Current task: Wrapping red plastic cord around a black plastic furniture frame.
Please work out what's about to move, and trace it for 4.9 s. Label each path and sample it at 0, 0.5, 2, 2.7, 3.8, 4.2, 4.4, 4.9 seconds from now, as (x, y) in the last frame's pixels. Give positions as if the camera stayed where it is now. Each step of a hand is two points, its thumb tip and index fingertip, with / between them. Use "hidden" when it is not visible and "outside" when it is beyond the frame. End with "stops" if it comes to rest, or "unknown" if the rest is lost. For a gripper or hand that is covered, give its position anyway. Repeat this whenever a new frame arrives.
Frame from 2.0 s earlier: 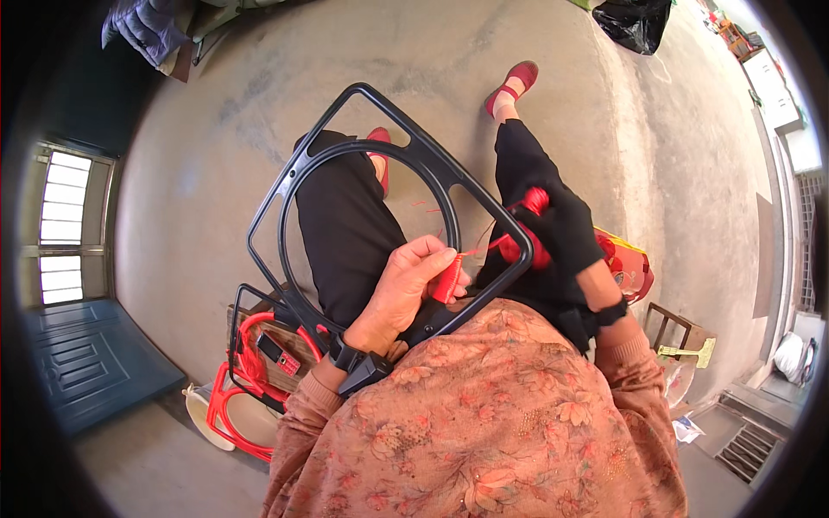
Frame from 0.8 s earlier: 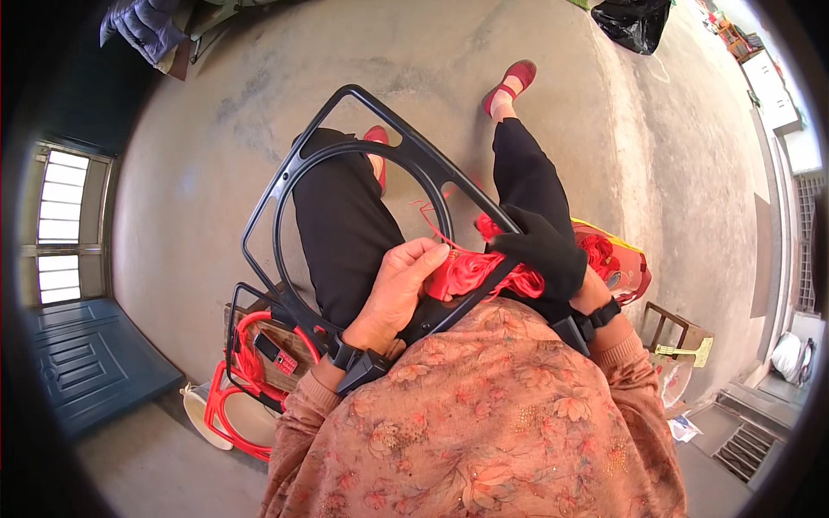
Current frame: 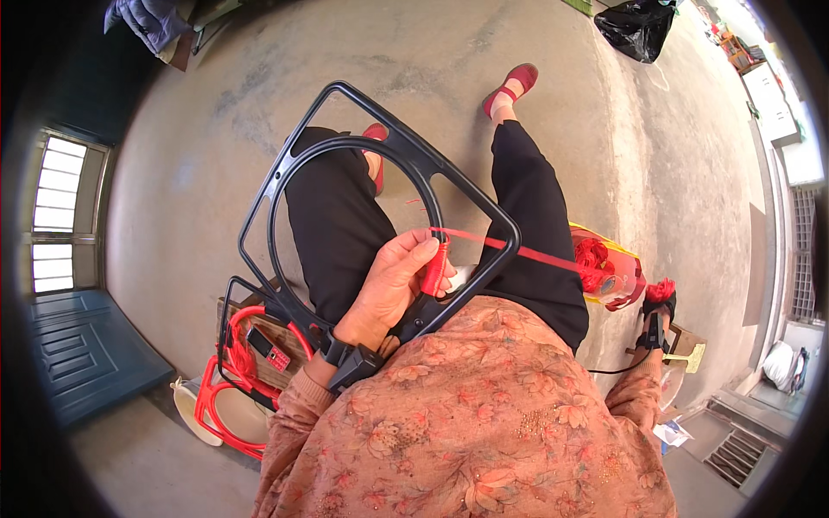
black plastic furniture frame: (361, 232) (364, 230) (362, 232) (368, 228) (370, 228) (368, 229) (368, 227) (381, 229)
bundle of red plastic cord: (661, 293) (659, 275) (634, 266) (624, 249) (558, 271) (637, 288) (631, 279) (416, 206)
left hand: (429, 238)/(442, 242) (431, 237)/(436, 248) (433, 242)/(438, 252) (440, 243)/(441, 255) (443, 247)/(447, 257) (440, 244)/(445, 253) (438, 237)/(443, 247) (456, 253)/(465, 261)
right hand: (644, 308)/(645, 304) (668, 268)/(657, 262) (633, 262)/(640, 260) (631, 223)/(631, 215) (563, 250)/(553, 235) (651, 259)/(638, 260) (647, 249)/(637, 249) (472, 180)/(462, 170)

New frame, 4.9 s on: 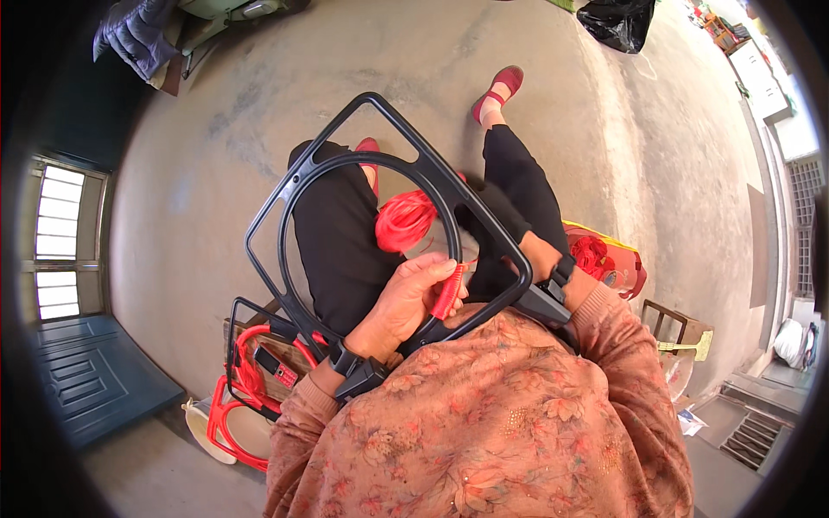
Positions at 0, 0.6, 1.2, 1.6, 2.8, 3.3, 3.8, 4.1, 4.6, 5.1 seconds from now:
bundle of red plastic cord: (409, 218) (475, 261) (496, 273) (627, 263) (478, 267) (559, 272) (635, 271) (550, 202) (456, 265) (538, 273)
left hand: (450, 262)/(460, 269) (443, 259)/(451, 269) (439, 256)/(445, 267) (430, 254)/(437, 260) (447, 264)/(456, 269) (444, 257)/(452, 267) (439, 250)/(448, 258) (448, 257)/(449, 268) (433, 261)/(448, 258) (449, 260)/(456, 273)
right hand: (462, 188)/(452, 179) (482, 257)/(462, 220) (495, 263)/(481, 245) (646, 239)/(630, 231) (490, 201)/(433, 198) (565, 265)/(555, 246) (641, 241)/(627, 232) (553, 191)/(559, 176) (468, 229)/(441, 201) (542, 247)/(533, 231)

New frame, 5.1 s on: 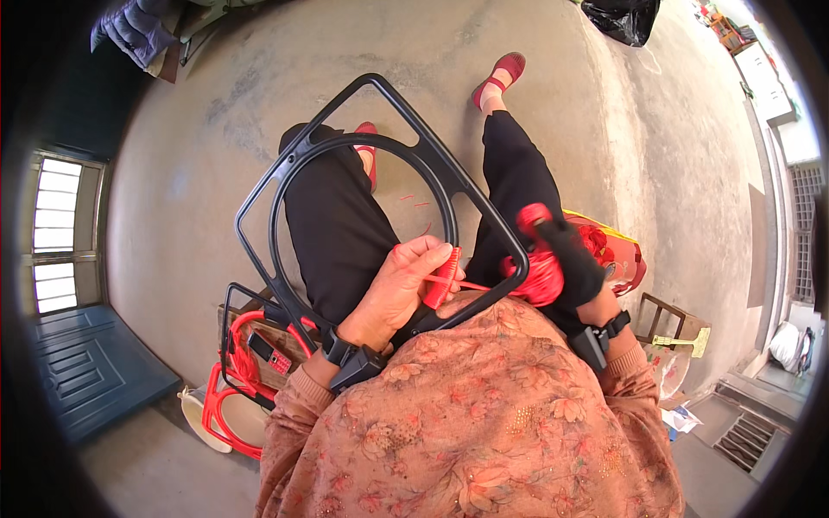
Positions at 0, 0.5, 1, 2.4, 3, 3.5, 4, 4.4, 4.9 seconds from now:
bundle of red plastic cord: (536, 262) (626, 259) (406, 214) (657, 277) (445, 185) (471, 251) (585, 258) (594, 240) (423, 249)
right hand: (541, 235)/(532, 219) (638, 229)/(624, 225) (468, 173)/(453, 173) (675, 243)/(653, 231) (482, 174)/(480, 165) (472, 213)/(438, 196) (607, 233)/(591, 222) (607, 205)/(595, 200) (463, 200)/(449, 183)

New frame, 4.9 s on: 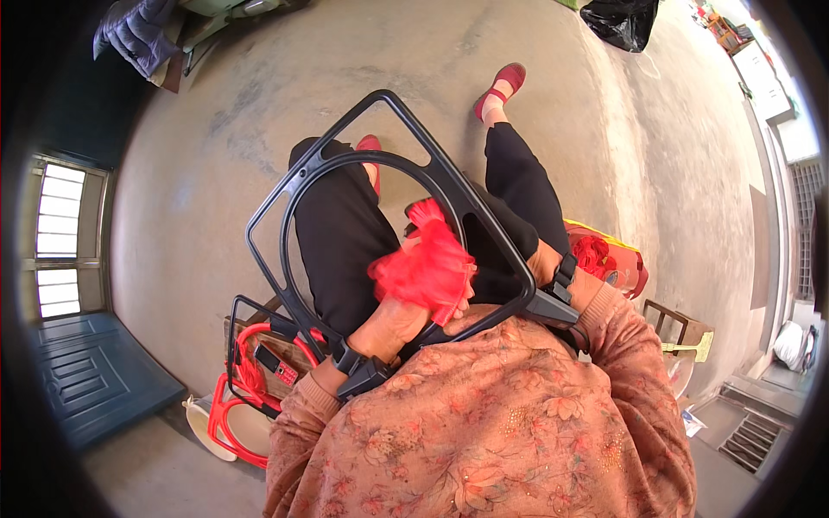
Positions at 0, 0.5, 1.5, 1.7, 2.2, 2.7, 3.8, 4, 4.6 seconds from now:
black plastic furniture frame: (377, 242) (358, 252) (384, 243) (377, 245) (370, 248) (369, 248) (374, 243) stops
bundle of red plastic cord: (426, 264) (493, 279) (422, 222) (451, 268) (465, 275) (540, 256) (471, 263) (476, 263) (554, 284)
left hand: (445, 258)/(459, 259) (432, 254)/(435, 266) (456, 265)/(464, 276) (444, 273)/(459, 267) (444, 268)/(455, 266) (441, 254)/(452, 265) (452, 261)/(465, 263) (450, 255)/(460, 260) (452, 254)/(469, 269)
right hand: (464, 215)/(450, 199) (487, 269)/(474, 252) (470, 191)/(454, 184) (468, 227)/(443, 196) (485, 268)/(474, 239) (554, 260)/(544, 233) (475, 189)/(423, 196) (472, 244)/(450, 224) (544, 297)/(534, 259)

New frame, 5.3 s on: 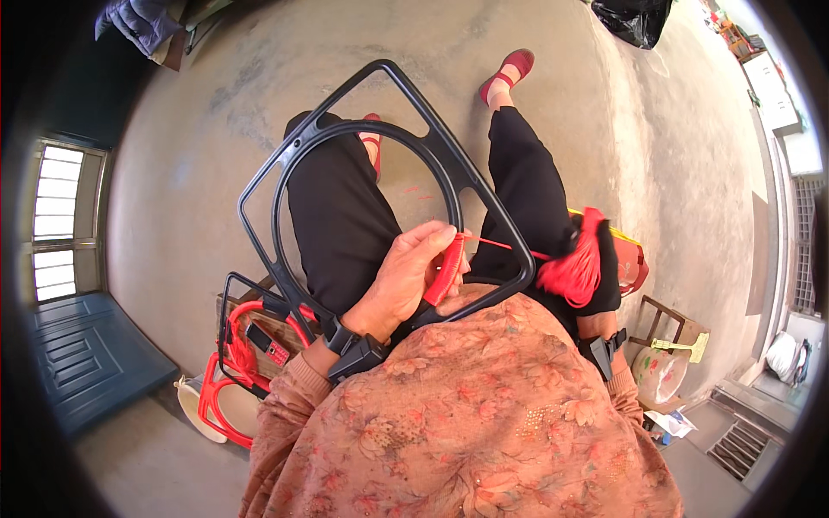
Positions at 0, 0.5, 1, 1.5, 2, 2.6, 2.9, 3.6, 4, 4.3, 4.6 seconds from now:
black plastic furniture frame: (370, 216) (364, 218) (377, 211) (358, 225) (359, 221) (371, 218) (377, 214) (364, 223) (361, 228) (358, 226) (353, 232)
bundle of red plastic cord: (576, 263) (595, 230) (409, 205) (469, 265) (578, 234) (513, 155) (421, 234) (466, 260) (484, 272) (494, 268) (513, 267)
left hand: (446, 228)/(466, 235) (447, 231)/(463, 241) (459, 246)/(472, 255) (437, 233)/(446, 243) (433, 228)/(442, 239) (445, 235)/(452, 248) (446, 243)/(460, 250) (439, 235)/(451, 240) (435, 236)/(441, 247) (430, 231)/(438, 246) (423, 230)/(435, 243)
right hand: (607, 222)/(582, 217) (617, 204)/(609, 195) (469, 174)/(445, 174) (470, 240)/(465, 225) (606, 207)/(580, 202) (531, 157)/(537, 141) (474, 171)/(438, 170) (478, 270)/(460, 235) (486, 258)/(473, 238) (513, 276)/(496, 239) (536, 267)/(521, 230)

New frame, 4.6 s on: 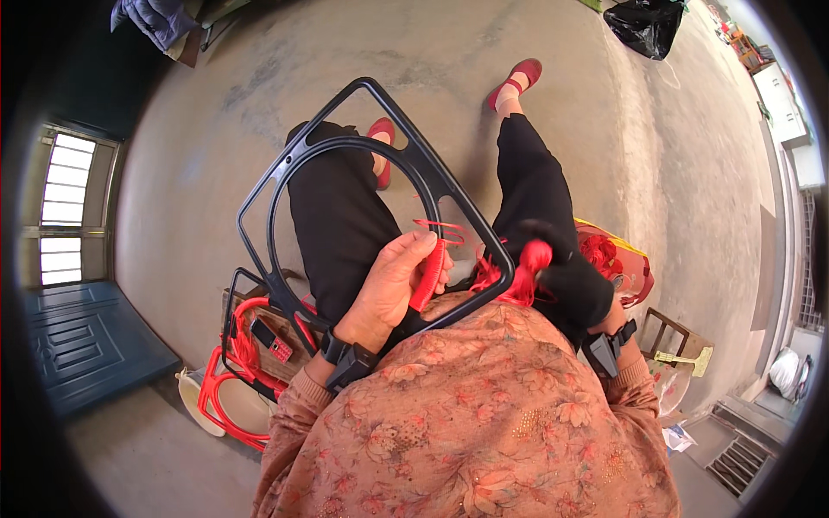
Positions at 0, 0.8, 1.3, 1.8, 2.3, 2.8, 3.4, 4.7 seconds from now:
black plastic furniture frame: (360, 232) (369, 223) (385, 220) (374, 222) stops
bundle of red plastic cord: (517, 273) (582, 229) (444, 245) (459, 266) (466, 266) (563, 227) (639, 230) (477, 253)
left hand: (429, 233)/(440, 247) (441, 237)/(444, 249) (449, 250)/(466, 250) (436, 245)/(449, 233) (446, 239)/(447, 249) stops
right hand: (540, 274)/(526, 237) (601, 207)/(594, 192) (476, 183)/(453, 177) (486, 275)/(479, 246) (482, 272)/(470, 237) (593, 210)/(573, 207) (653, 228)/(644, 215) (464, 235)/(456, 218)

